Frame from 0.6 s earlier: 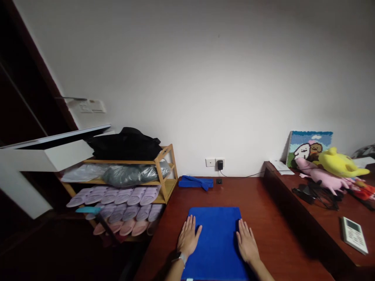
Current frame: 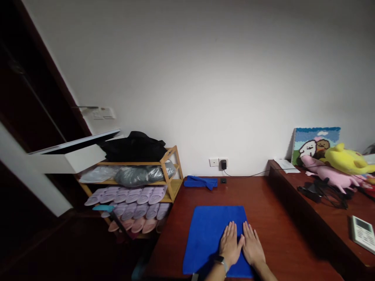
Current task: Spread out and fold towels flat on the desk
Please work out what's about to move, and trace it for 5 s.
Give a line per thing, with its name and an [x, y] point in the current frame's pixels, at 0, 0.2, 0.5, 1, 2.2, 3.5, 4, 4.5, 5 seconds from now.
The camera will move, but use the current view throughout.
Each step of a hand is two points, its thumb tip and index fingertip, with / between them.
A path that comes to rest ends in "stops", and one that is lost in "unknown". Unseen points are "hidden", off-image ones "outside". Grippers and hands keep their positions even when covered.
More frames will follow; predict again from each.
left hand: [240, 239]/[236, 223] [226, 236]/[220, 223] [195, 239]/[190, 226] [211, 238]/[206, 222] [198, 249]/[192, 234] [203, 230]/[199, 217] [202, 230]/[199, 217] [232, 221]/[231, 210] [207, 212]/[204, 204]
right hand: [240, 237]/[241, 225] [240, 236]/[242, 224] [239, 234]/[242, 223] [242, 249]/[244, 235] [239, 234]/[242, 223] [236, 227]/[239, 217] [236, 215]/[239, 207] stops

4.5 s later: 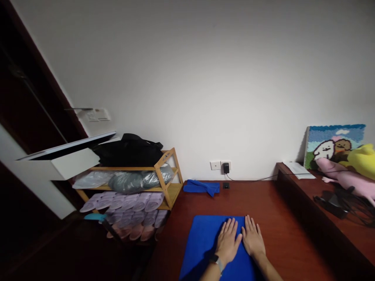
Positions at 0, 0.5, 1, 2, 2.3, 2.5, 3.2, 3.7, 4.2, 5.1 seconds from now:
left hand: [237, 237]/[237, 222] [209, 224]/[206, 213] [209, 223]/[205, 213] [222, 227]/[219, 215] [204, 224]/[200, 214] [204, 224]/[200, 214] [240, 243]/[238, 226] [203, 242]/[196, 229] [203, 241]/[196, 228] [194, 264]/[189, 245]
right hand: [243, 230]/[246, 219] [243, 228]/[247, 218] [241, 227]/[245, 217] [242, 227]/[245, 217] [242, 227]/[245, 217] [242, 227]/[246, 218] [243, 234]/[245, 222] [242, 233]/[246, 221] [247, 260]/[250, 244] [247, 261]/[250, 245]

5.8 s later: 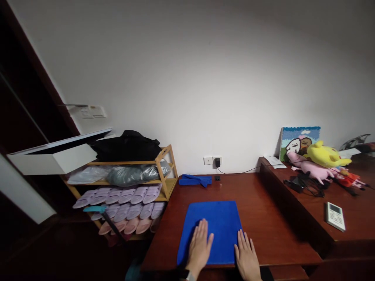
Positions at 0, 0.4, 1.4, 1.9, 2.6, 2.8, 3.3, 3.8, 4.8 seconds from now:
blue towel: [211, 230] [211, 230] [225, 220] [247, 189] [247, 185] [245, 188] stops
blue towel: [196, 180] [196, 180] [196, 180] [196, 180] [196, 180] [196, 180] [194, 182] [181, 198] outside
left hand: [212, 236]/[208, 222] [217, 244]/[213, 230] [175, 227]/[173, 219] unknown
right hand: [235, 246]/[236, 233] [235, 245]/[235, 232] [217, 229]/[222, 216] [243, 194]/[246, 188] [243, 188]/[244, 183] [222, 187]/[221, 187] [199, 185]/[199, 185] [191, 153]/[187, 154] [225, 175]/[220, 161]

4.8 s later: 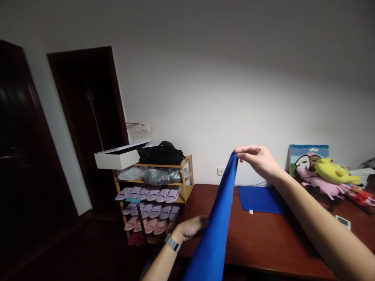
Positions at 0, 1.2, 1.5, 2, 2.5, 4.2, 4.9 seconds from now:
blue towel: [216, 230] [256, 221] [253, 219] [250, 218] [240, 238] [229, 252] [228, 218]
left hand: [213, 220]/[218, 223] [236, 213]/[228, 197] [225, 205]/[222, 194] [223, 209]/[224, 202] [231, 183]/[239, 181] [174, 195]/[172, 199] [179, 229]/[182, 229]
right hand: [236, 156]/[233, 152] [274, 173]/[265, 170] [278, 168]/[272, 166] [282, 157]/[278, 153] [241, 176]/[240, 175] [306, 264]/[312, 272] [286, 241]/[286, 243]

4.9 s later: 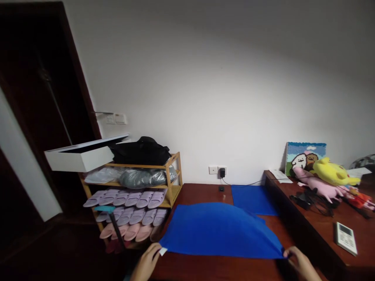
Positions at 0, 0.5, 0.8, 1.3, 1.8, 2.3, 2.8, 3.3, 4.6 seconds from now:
blue towel: [220, 232] [223, 243] [222, 242] [221, 241] [223, 243] stops
left hand: [159, 249]/[164, 248] [158, 267]/[163, 263] unknown
right hand: [286, 257]/[286, 258] [295, 278]/[294, 276] unknown

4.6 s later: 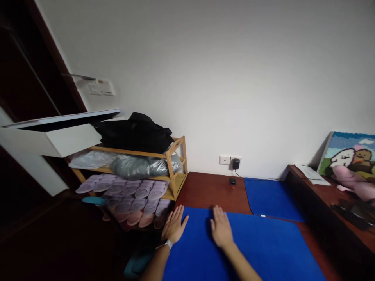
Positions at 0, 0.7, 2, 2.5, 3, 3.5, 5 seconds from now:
left hand: [187, 216]/[183, 206] [187, 216]/[183, 205] [186, 216]/[183, 205] [186, 216]/[183, 205] [185, 215]/[183, 205] [180, 255]/[182, 237] [189, 231]/[189, 218]
right hand: [214, 219]/[216, 207] [288, 230]/[291, 221] [253, 229]/[257, 218] [291, 232]/[294, 224] [290, 232]/[293, 223] [198, 255]/[201, 235] [221, 233]/[223, 218]

